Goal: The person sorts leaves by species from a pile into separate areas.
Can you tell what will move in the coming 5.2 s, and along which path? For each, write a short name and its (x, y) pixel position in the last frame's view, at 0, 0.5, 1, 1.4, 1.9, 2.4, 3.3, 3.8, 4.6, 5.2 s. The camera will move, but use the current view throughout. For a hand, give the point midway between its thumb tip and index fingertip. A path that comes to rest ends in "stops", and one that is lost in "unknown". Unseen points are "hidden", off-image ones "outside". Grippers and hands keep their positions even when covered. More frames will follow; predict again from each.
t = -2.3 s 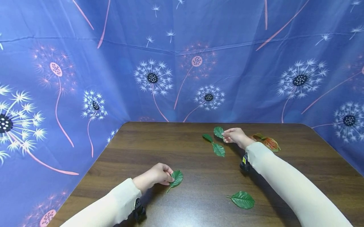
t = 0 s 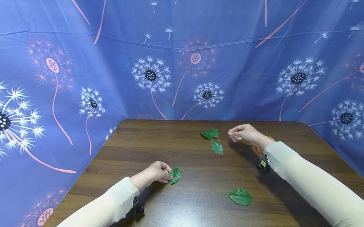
broad green leaf: (241, 197) (241, 197) (241, 197) (241, 197) (239, 197) (240, 196) (234, 165) (230, 148) (226, 143) (226, 144)
right hand: (233, 134) (236, 146) (236, 163) (237, 185) (241, 197) (241, 197) (235, 163) (233, 147) (230, 141) (232, 141)

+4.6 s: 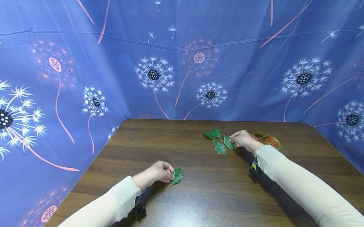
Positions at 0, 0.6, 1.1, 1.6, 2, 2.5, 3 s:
green leaf with stem: (177, 176) (176, 176) (176, 176) (190, 155) (196, 146) (201, 142) (204, 144)
left hand: (177, 179) (177, 179) (177, 175) (190, 155) (197, 146) (201, 143) (205, 143)

